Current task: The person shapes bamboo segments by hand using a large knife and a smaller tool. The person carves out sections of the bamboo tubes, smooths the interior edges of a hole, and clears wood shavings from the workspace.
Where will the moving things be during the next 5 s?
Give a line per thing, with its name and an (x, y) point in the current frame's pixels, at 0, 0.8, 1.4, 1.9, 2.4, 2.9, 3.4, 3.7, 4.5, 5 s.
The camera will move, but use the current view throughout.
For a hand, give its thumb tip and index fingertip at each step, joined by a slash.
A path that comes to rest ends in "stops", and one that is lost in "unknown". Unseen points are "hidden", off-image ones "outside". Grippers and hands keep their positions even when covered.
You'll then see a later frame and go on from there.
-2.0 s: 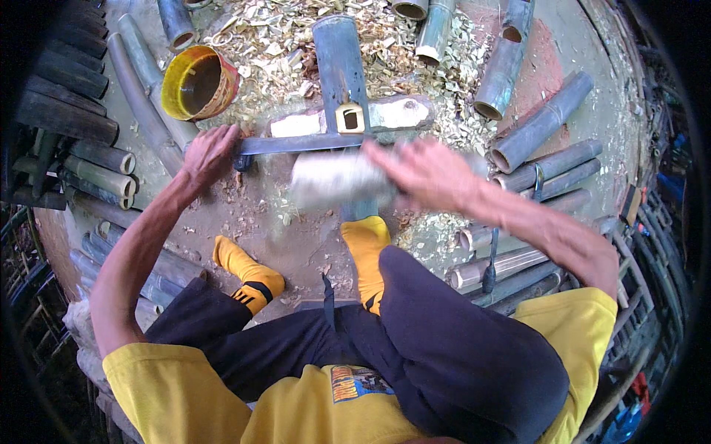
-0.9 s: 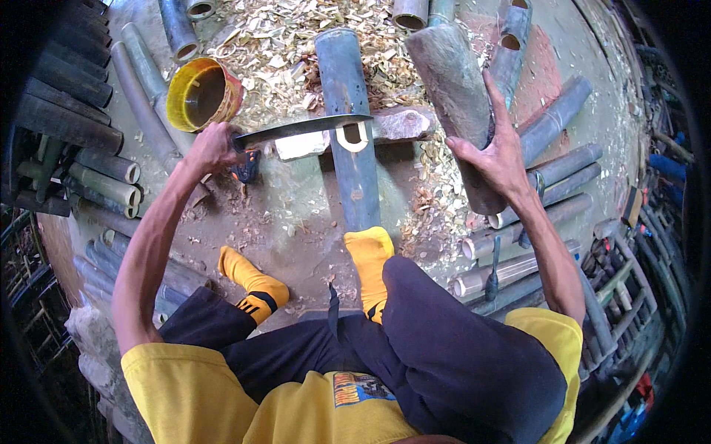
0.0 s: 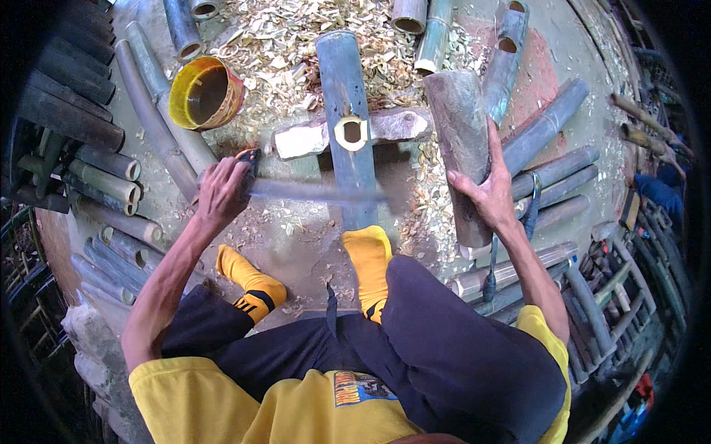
large straight-bladed knife: (298, 192) (364, 87) (500, 127) (487, 143) stops
wooden log mallet: (462, 155) (424, 198) (436, 194) stops
curved carving knife with wrapped handle: (532, 205) (532, 205) (532, 205) (529, 206) (527, 137) (179, 100) (179, 85) (310, 46) (417, 190) (335, 115)
left hand: (245, 182)/(245, 170) (388, 184)/(382, 165) (335, 160)/(327, 136) (332, 135)/(314, 130) (342, 165)/(334, 152) (202, 187)/(218, 183) (179, 164)/(180, 163) (236, 149)/(230, 137) (280, 178)/(279, 171) (296, 175)/(296, 167)
right hand: (454, 177)/(492, 117) (392, 232)/(424, 182) (478, 150)/(490, 154) (516, 219)/(526, 217) (519, 170)/(528, 148) (222, 90)/(205, 83) (211, 83)/(210, 68) (346, 78)/(364, 72) (419, 204)/(421, 199) (353, 157)/(375, 124)

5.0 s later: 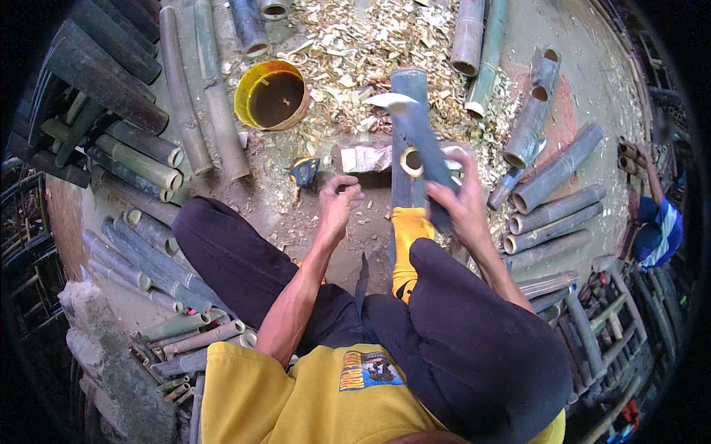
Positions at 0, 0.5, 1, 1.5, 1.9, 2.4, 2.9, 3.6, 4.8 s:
curved carving knife with wrapped handle: (428, 150) (298, 119) (437, 195) (424, 202) (448, 198) (325, 106) (378, 155) (427, 199) (331, 120)
left hand: (357, 187)/(356, 180) (342, 188)/(343, 182) (366, 190)/(365, 185) (365, 189)/(364, 184) (368, 189)/(366, 183) (367, 190)/(366, 184) (360, 189)/(360, 182) (371, 190)/(368, 186) (355, 191)/(355, 185)
right hand: (430, 183)/(445, 158) (294, 121)/(295, 117) (433, 222)/(438, 207) (426, 223)/(427, 210) (446, 224)/(450, 209) (331, 125)/(337, 104) (387, 193)/(388, 163) (427, 225)/(432, 212) (341, 148)/(348, 113)

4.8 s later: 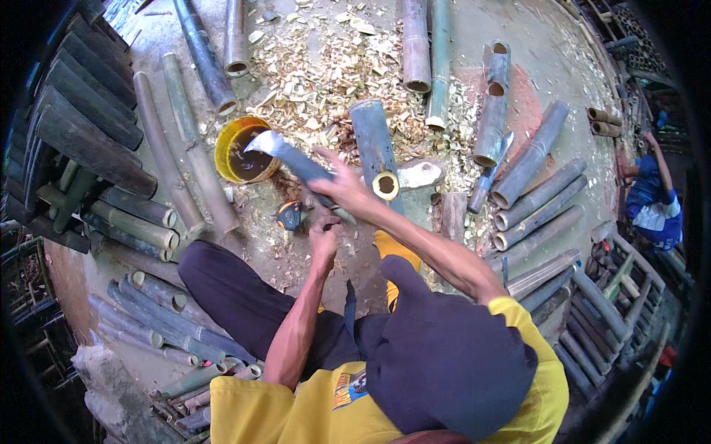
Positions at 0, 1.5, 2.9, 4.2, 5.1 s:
curved carving knife with wrapped handle: (300, 164) (430, 208) (409, 165) (423, 202) (369, 210)
left hand: (339, 225)/(338, 219) (412, 196)/(423, 194) (391, 169)/(398, 160) (423, 200)/(425, 201) (350, 242)/(342, 220)
right hand: (314, 188)/(316, 154) (455, 212)/(442, 194) (418, 154)/(415, 150) (439, 208)/(431, 197) (370, 227)/(355, 197)

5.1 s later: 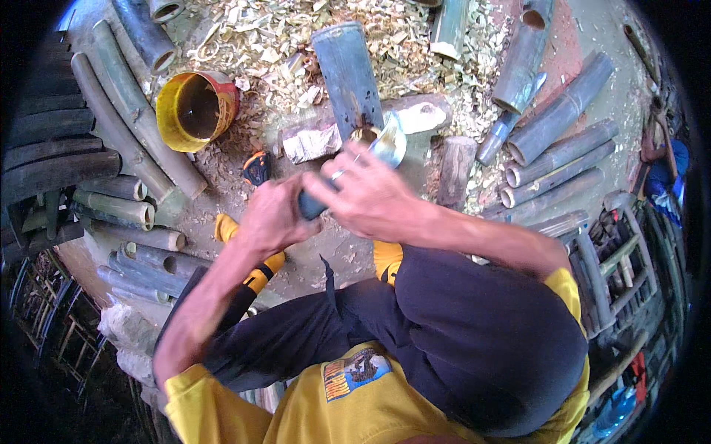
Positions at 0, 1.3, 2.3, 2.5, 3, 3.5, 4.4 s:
curved carving knife with wrapped handle: (339, 181) (332, 221) (302, 191) (310, 140) (295, 166) (312, 205) (309, 203)
left hand: (317, 221)/(307, 190) (313, 240)/(310, 218) (279, 216)/(278, 191) (261, 157)/(266, 136) (270, 182)/(267, 164) (291, 220)/(291, 199) (308, 227)/(301, 210)
right hand: (340, 204)/(316, 177) (344, 220)/(318, 207) (310, 187)/(298, 180) (313, 158)/(298, 136) (305, 170)/(292, 156) (321, 200)/(303, 183) (321, 200)/(316, 197)

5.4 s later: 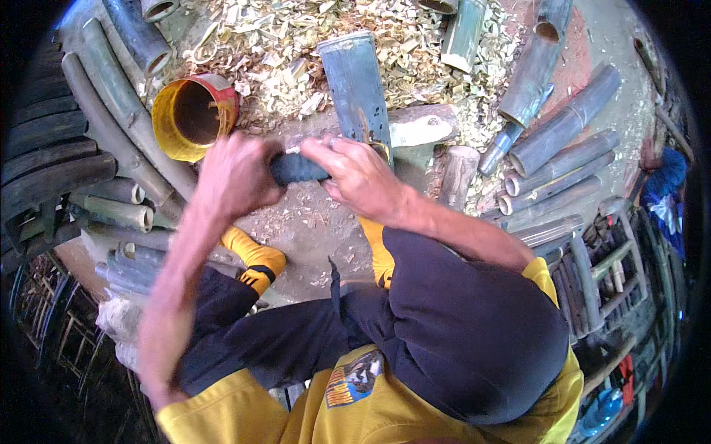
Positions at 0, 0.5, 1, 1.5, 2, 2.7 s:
curved carving knife with wrapped handle: (308, 166) (344, 232) (308, 206) (313, 163) (317, 137) (367, 236)
left hand: (269, 181)/(270, 158) (344, 251)/(333, 239) (305, 227)/(298, 206) (287, 171)/(291, 149) (268, 138)/(276, 123) (374, 250)/(361, 236)
right hand: (324, 176)/(307, 157) (352, 220)/(343, 217) (328, 200)/(320, 198) (333, 171)/(319, 156) (321, 160)/(313, 127) (372, 227)/(371, 224)

